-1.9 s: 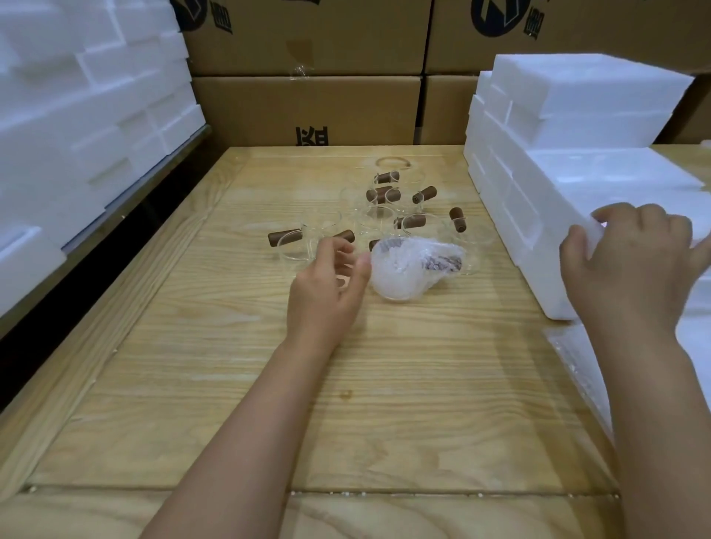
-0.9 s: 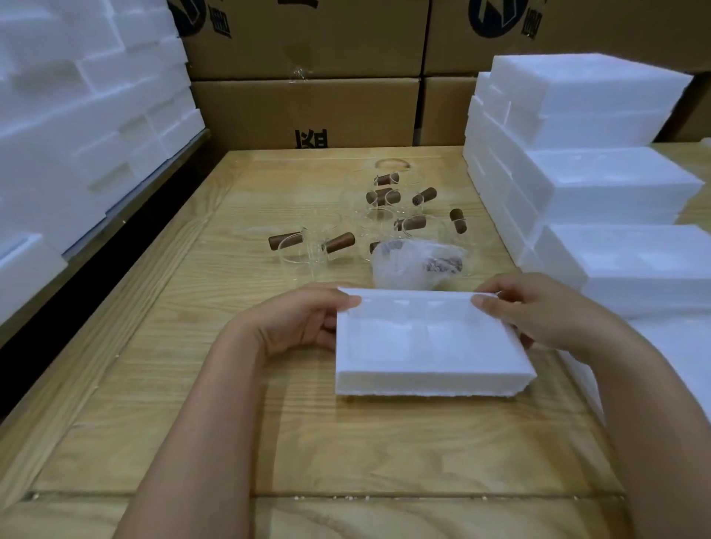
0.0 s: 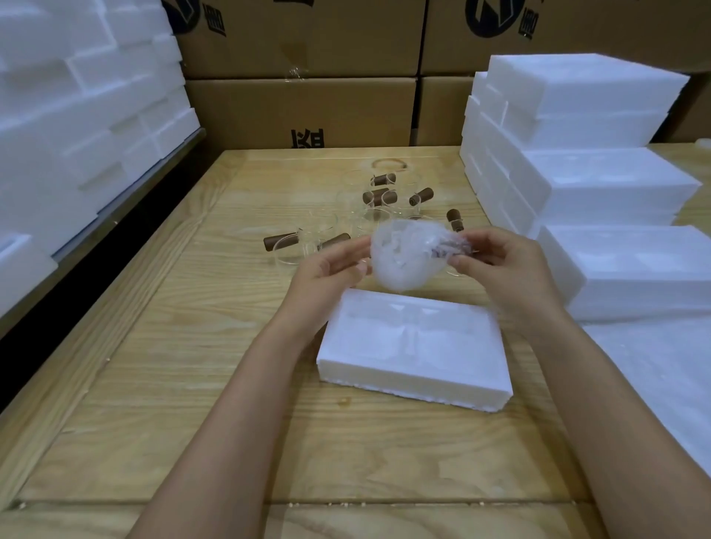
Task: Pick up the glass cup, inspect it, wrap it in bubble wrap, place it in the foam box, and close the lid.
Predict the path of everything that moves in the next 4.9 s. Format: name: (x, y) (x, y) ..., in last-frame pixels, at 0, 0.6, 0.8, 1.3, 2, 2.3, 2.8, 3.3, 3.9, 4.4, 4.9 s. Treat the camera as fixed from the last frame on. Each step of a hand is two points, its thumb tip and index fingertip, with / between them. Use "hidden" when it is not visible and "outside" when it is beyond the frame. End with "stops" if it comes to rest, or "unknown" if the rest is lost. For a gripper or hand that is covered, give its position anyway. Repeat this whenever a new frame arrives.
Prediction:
white foam box base: (414, 349) (414, 349) (414, 349) (414, 349) (414, 349) (414, 349) (423, 353) (421, 353) (423, 342) (429, 345) (429, 345)
white foam box lid: (627, 263) (627, 263) (627, 263) (627, 263) (627, 263) (627, 263) (627, 263) (627, 263) (627, 263) (633, 247) (509, 166)
bubble-wrapped glass cup: (412, 253) (407, 254) (409, 255) (405, 253) (406, 261) (392, 301) (387, 315) (386, 315) (392, 305) stops
left hand: (362, 270)/(378, 234) (380, 251)/(363, 251) (381, 256)/(364, 253) (400, 280)/(371, 223) (395, 314)/(390, 213) (371, 345)/(387, 257) (370, 348)/(376, 288) (376, 357)/(380, 291) (388, 330)/(392, 277) (376, 292)/(360, 238) (348, 230)/(338, 198)
right hand: (446, 259)/(450, 242) (454, 237)/(451, 261) (453, 237)/(446, 261) (456, 236)/(449, 249) (466, 265)/(462, 251) (443, 302)/(457, 294) (425, 314)/(438, 305) (424, 316)/(432, 311) (482, 263)/(472, 238) (563, 250)/(561, 225) (625, 146)/(606, 110)

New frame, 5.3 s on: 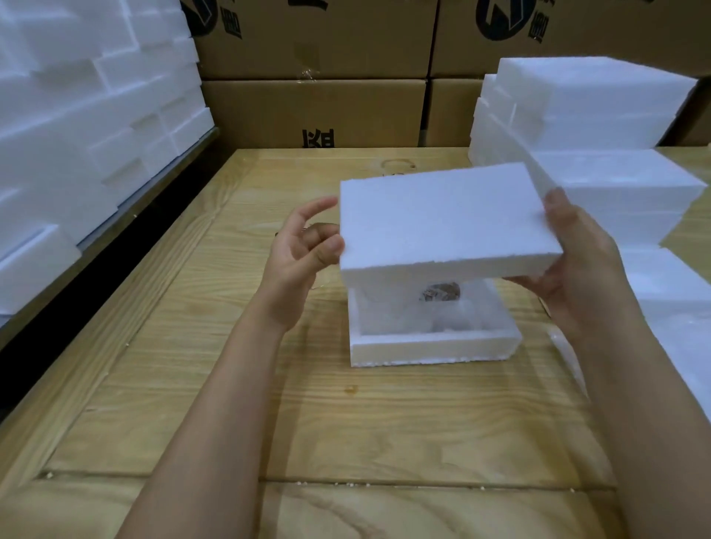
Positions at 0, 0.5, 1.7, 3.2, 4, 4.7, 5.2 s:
white foam box base: (432, 326) (432, 326) (439, 342) (431, 335) (431, 290) (433, 284) (428, 279)
white foam box lid: (444, 222) (433, 273) (438, 288) (433, 276) (432, 238) (433, 232) (431, 219)
left hand: (355, 239)/(339, 199) (346, 275)/(355, 245) (363, 344)/(362, 236) (359, 339)/(362, 246) (355, 255)/(346, 217) (346, 252)/(341, 197) (356, 262)/(339, 196)
right hand: (541, 187)/(523, 205) (497, 246)/(489, 243) (506, 281)/(494, 228) (483, 332)/(481, 237) (502, 261)/(472, 229) (507, 244)/(496, 205) (507, 236)/(498, 181)

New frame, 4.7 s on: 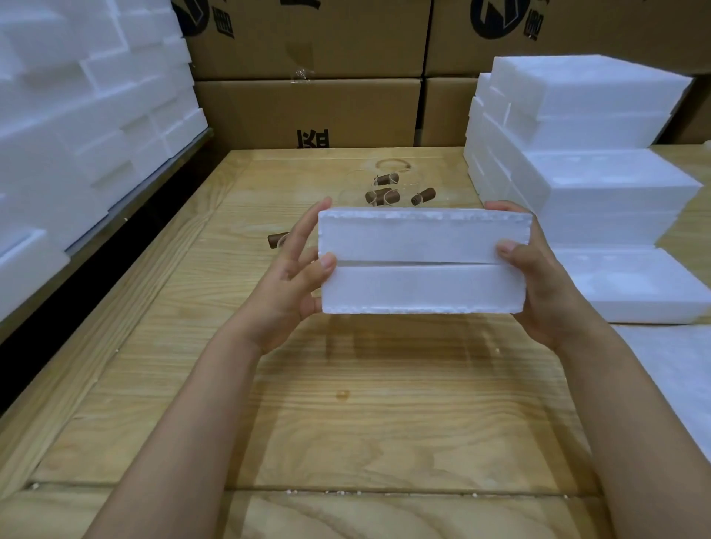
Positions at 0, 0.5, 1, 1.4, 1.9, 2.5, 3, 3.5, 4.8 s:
white foam box base: (423, 289) (419, 286) (267, 182) (267, 216) (278, 214) (272, 177) (272, 164) (263, 168) (263, 168)
white foam box lid: (423, 236) (422, 224) (255, 143) (258, 177) (262, 177) (260, 146) (263, 134) stops
glass cup with wooden handle: (300, 253) (300, 253) (300, 253) (300, 253) (300, 253) (300, 253) (300, 253) (300, 253) (391, 273)
left hand: (336, 256)/(332, 200) (345, 267)/(329, 200) (229, 171)/(191, 132) (233, 215)/(207, 176) (270, 226)/(273, 178) (250, 173)/(264, 141) (247, 171)/(251, 120) (256, 221)/(238, 222) (417, 297)/(375, 238)
right hand: (499, 247)/(488, 207) (498, 239)/(490, 183) (449, 271)/(444, 240) (429, 279)/(429, 244) (428, 274)/(424, 242) (417, 280)/(411, 237) (420, 286)/(414, 245) (421, 284)/(411, 285) (445, 251)/(429, 264)

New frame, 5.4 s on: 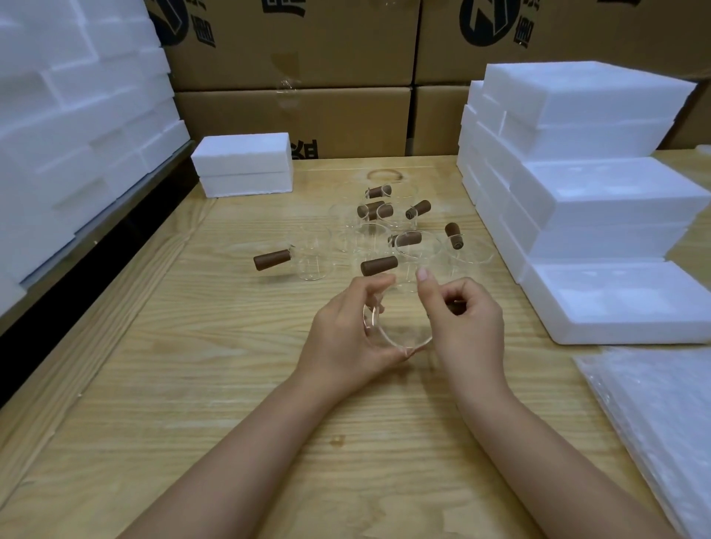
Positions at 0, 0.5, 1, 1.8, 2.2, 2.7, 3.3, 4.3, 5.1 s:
glass cup with wooden handle: (400, 316) (399, 320) (386, 303) (399, 322) (396, 311) (384, 296) (399, 316) (386, 310) (392, 317)
left hand: (414, 348)/(391, 277) (409, 341)/(383, 287) (415, 331)/(380, 271) (406, 345)/(384, 281) (410, 342)/(386, 273) (418, 329)/(373, 241) (423, 332)/(395, 270) (413, 334)/(382, 273) (414, 330)/(383, 279)
right hand: (417, 271)/(430, 307) (368, 301)/(415, 291) (406, 302)/(398, 280) (372, 318)/(409, 291) (422, 268)/(412, 301) (433, 280)/(430, 276) (441, 269)/(428, 304) (359, 345)/(392, 293) (378, 290)/(403, 295)

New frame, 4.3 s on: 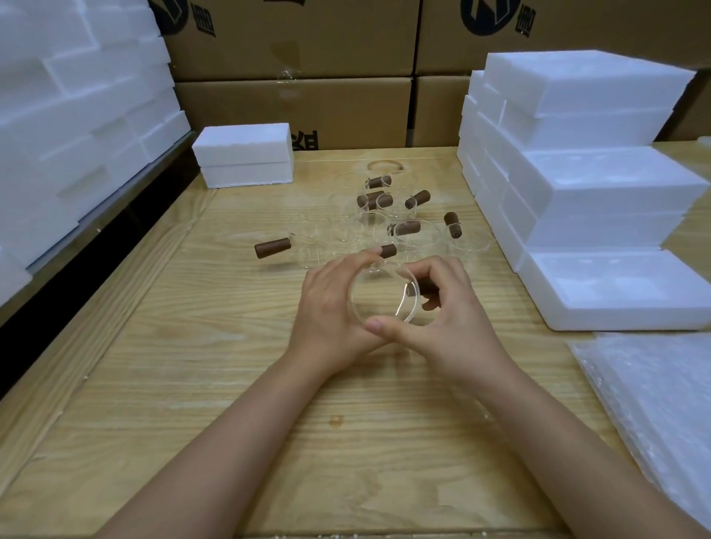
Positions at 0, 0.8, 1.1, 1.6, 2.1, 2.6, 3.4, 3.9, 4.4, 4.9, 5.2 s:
glass cup with wooden handle: (384, 296) (390, 302) (379, 292) (383, 296) (393, 282) (395, 281) (399, 262) (400, 266) (405, 257) (415, 267) (420, 264)
left hand: (411, 319)/(381, 260) (412, 315)/(382, 266) (409, 304)/(379, 261) (413, 306)/(381, 245) (423, 328)/(354, 210) (419, 318)/(387, 241) (408, 287)/(383, 244) (414, 292)/(376, 233) (388, 283)/(385, 255) (415, 294)/(393, 263) (401, 275)/(397, 268)
right hand: (358, 327)/(390, 277) (376, 274)/(401, 280) (355, 308)/(390, 269) (427, 265)/(403, 261) (451, 250)/(448, 260) (451, 250)/(440, 245) (427, 263)/(432, 240) (412, 278)/(423, 255) (444, 252)/(405, 248) (425, 262)/(425, 246) (451, 251)/(405, 251)

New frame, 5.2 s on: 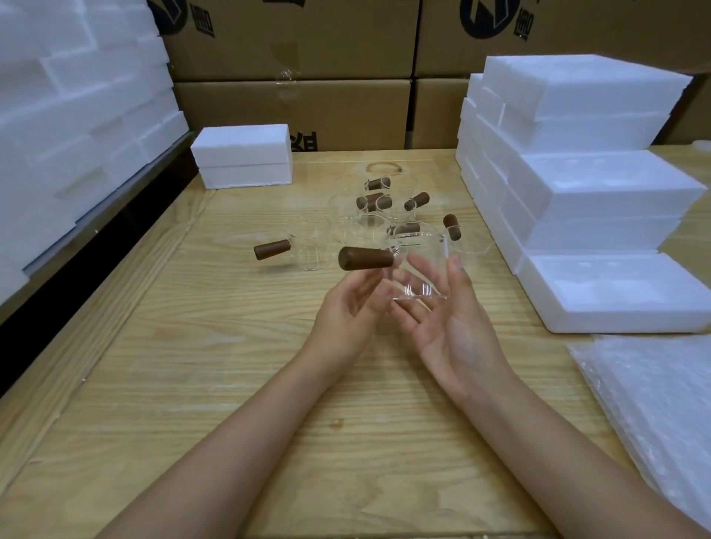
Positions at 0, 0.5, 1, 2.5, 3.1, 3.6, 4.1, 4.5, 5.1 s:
glass cup with wooden handle: (420, 267) (414, 275) (400, 276) (400, 291) (395, 285) (381, 273) (385, 272) (401, 269) (411, 282)
left hand: (401, 278)/(397, 270) (415, 299)/(390, 263) (411, 287)/(397, 257) (421, 299)/(393, 275) (428, 304)/(376, 268) (405, 291)/(358, 249) (373, 280)/(364, 258) (403, 289)/(371, 255) (409, 316)/(393, 245)
right hand: (451, 253)/(405, 254) (430, 259)/(415, 250) (437, 253)/(405, 247) (420, 276)/(433, 273) (443, 268)/(446, 284) (458, 248)/(431, 271) (471, 243)/(424, 248) (486, 246)/(446, 251) (463, 277)/(451, 273)

